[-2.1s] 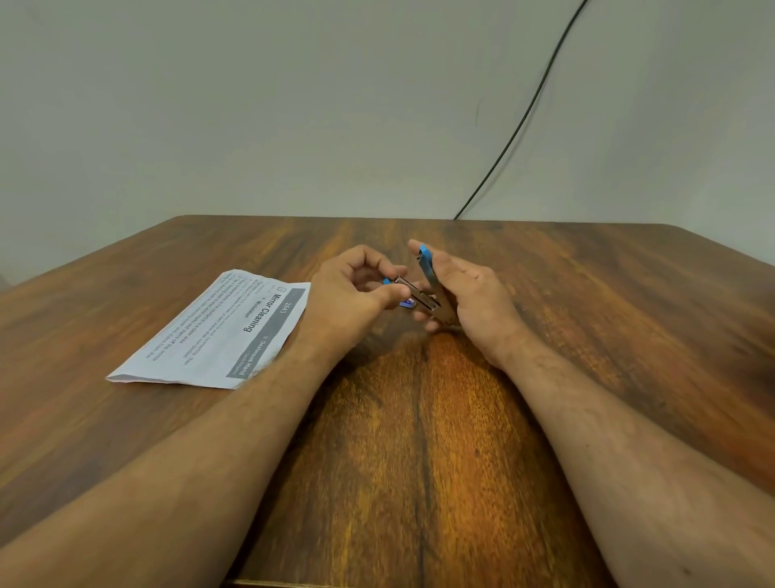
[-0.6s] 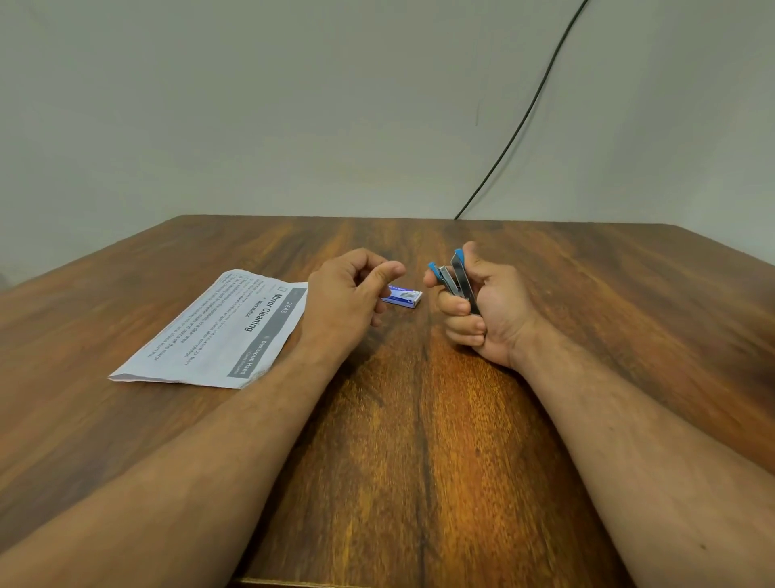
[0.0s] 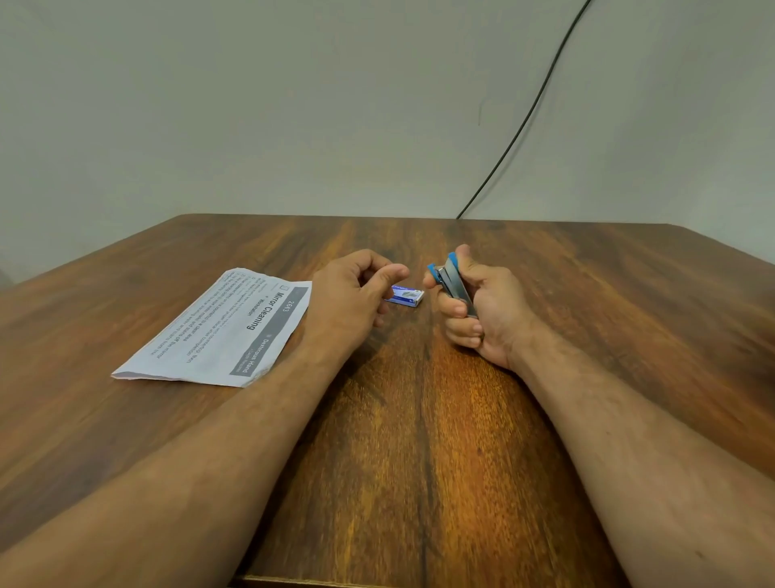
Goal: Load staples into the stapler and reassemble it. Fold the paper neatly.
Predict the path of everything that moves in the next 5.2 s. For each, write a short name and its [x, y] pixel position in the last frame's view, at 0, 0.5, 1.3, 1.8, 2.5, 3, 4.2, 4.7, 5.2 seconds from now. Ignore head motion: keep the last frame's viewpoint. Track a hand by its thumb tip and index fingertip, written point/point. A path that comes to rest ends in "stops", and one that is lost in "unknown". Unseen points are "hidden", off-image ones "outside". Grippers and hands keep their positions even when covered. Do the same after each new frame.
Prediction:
small blue and metal stapler: [454, 284] [425, 286] [419, 313] [413, 316] [411, 315] [411, 315] hidden hidden hidden
white printed paper: [224, 329] [224, 329] [218, 330] [258, 327] [321, 329] [344, 310] [400, 273] [405, 276] [409, 276]
left hand: [399, 263]/[398, 277] [390, 258]/[383, 272] [344, 314]/[319, 294] [340, 302]/[342, 300] [340, 306]/[315, 277] [319, 273]/[287, 242] [374, 265]/[367, 244] [374, 271]/[377, 254] [363, 253]/[380, 262]
right hand: [459, 248]/[422, 287] [419, 294]/[417, 274] [413, 304]/[393, 288] [400, 316]/[387, 307] [401, 322]/[373, 304] [407, 309]/[382, 290] [435, 260]/[451, 239] [431, 272]/[428, 260] [431, 269]/[427, 262]

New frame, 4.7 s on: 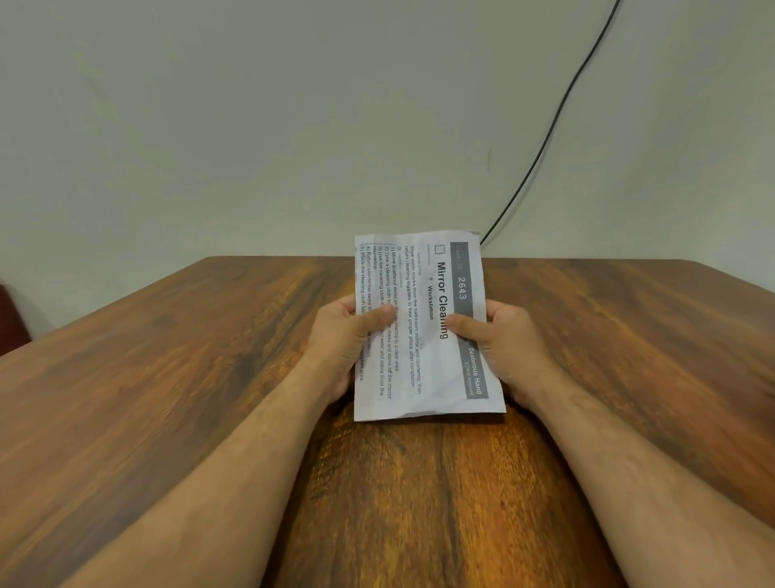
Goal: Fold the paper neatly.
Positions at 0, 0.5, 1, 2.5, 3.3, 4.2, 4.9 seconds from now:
white printed paper: [424, 326] [427, 326] [434, 330] [437, 349] [438, 357] [426, 352] [423, 356]
left hand: [393, 317]/[395, 300] [382, 299]/[398, 307] [396, 325]/[404, 315] [414, 339]/[416, 312] [396, 315]/[409, 320] [384, 321]/[397, 312] [371, 315]/[391, 315]
right hand: [447, 317]/[444, 305] [447, 315]/[444, 307] [453, 319]/[447, 303] [448, 337]/[443, 314] [460, 327]/[457, 333] [462, 321]/[457, 309] [464, 305]/[454, 314]

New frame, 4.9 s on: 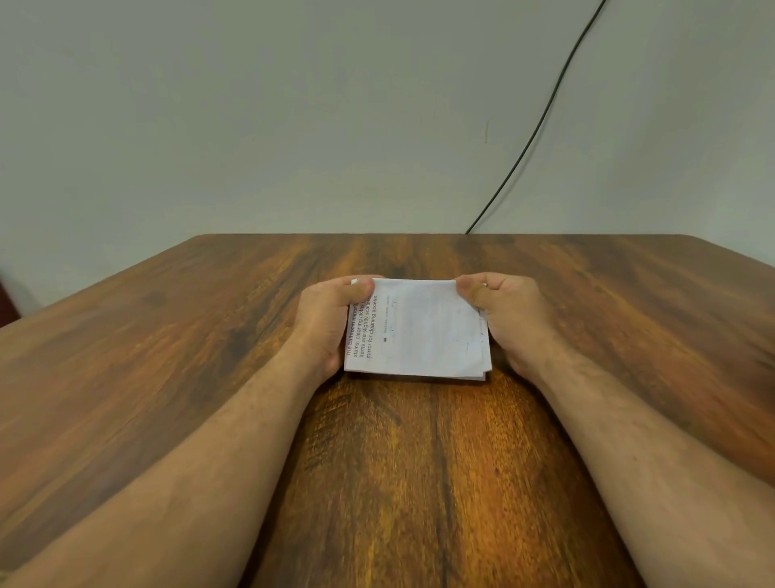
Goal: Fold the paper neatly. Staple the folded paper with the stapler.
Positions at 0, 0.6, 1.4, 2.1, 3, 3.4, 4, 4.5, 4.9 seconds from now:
small blue and metal stapler: hidden hidden hidden [457, 336] [457, 336] [457, 336] [447, 333] [427, 307] [420, 316]
white printed paper: [418, 329] [424, 325] [427, 347] [425, 299] [421, 278] [426, 281] [405, 259] [404, 258] [406, 253]
left hand: [365, 288]/[385, 288] [369, 286]/[381, 290] [422, 288]/[405, 312] [389, 283]/[382, 272] [378, 297]/[389, 264] [389, 307]/[389, 269] [374, 289]/[360, 255] [377, 293]/[360, 260] [386, 297]/[361, 257]
right hand: [460, 277]/[450, 287] [463, 269]/[454, 282] [438, 282]/[440, 295] [460, 273]/[455, 281] [475, 272]/[474, 269] [476, 275]/[476, 271] [460, 322]/[442, 304] [420, 308]/[417, 297] [413, 291]/[403, 301]

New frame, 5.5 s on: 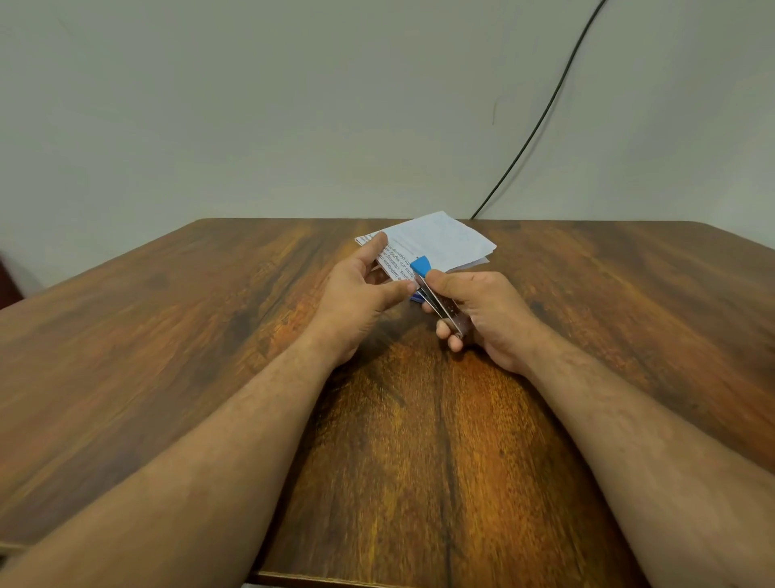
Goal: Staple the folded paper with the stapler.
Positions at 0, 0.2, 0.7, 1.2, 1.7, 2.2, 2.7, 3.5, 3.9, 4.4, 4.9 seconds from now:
small blue and metal stapler: [438, 298] [437, 300] [443, 304] [445, 297] [447, 294] [451, 294] [447, 302] [453, 304] [455, 305] [457, 305] [472, 289]
white printed paper: [427, 247] [428, 246] [434, 247] [427, 242] [414, 240] [413, 247] [419, 246] [422, 246] [425, 244] [426, 243] [415, 251]
left hand: [409, 292]/[380, 241] [411, 294]/[382, 240] [414, 300]/[386, 242] [402, 291]/[377, 236] [389, 296]/[420, 262] [407, 284]/[416, 255] [413, 287]/[423, 253] [414, 293]/[423, 253] [404, 313]/[427, 256] [402, 314]/[429, 259] [391, 300]/[417, 257]
right hand: [429, 270]/[419, 292] [427, 277]/[414, 293] [432, 283]/[420, 294] [433, 272]/[422, 281] [438, 273]/[430, 276] [438, 273]/[428, 286] [433, 280]/[420, 293] [428, 266]/[422, 289] [430, 267]/[426, 286] [429, 271]/[428, 293] [446, 246]/[447, 270]

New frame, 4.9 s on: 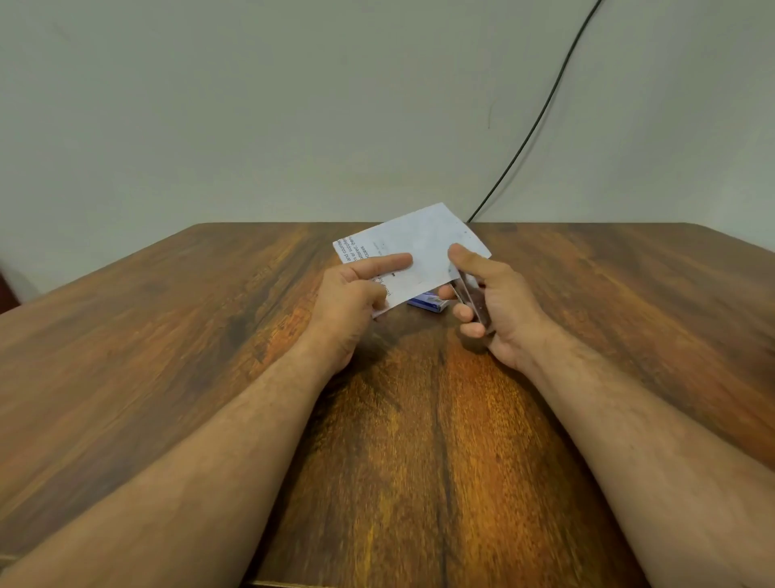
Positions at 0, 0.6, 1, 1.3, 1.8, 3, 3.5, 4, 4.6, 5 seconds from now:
small blue and metal stapler: [470, 293] [460, 301] [459, 307] [460, 307] [465, 306] [466, 297] [485, 290] [477, 303] [461, 309] [439, 314]
white printed paper: [413, 255] [408, 259] [405, 256] [409, 256] [410, 252] [406, 250] [411, 264] [407, 299] [338, 320] [317, 321]
left hand: [389, 304]/[414, 261] [407, 289]/[414, 264] [403, 285]/[410, 260] [406, 285]/[413, 259] [405, 284]/[411, 259] [403, 284]/[410, 255] [389, 295]/[372, 232] [375, 273]/[377, 270] [287, 309]/[300, 294] [365, 338]/[341, 320]
right hand: [443, 250]/[445, 274] [434, 262]/[431, 282] [434, 265]/[431, 282] [432, 264]/[432, 284] [439, 263]/[441, 287] [450, 253]/[445, 279] [449, 282]/[462, 271] [447, 299]/[453, 277] [451, 310]/[441, 283] [437, 329]/[434, 303]

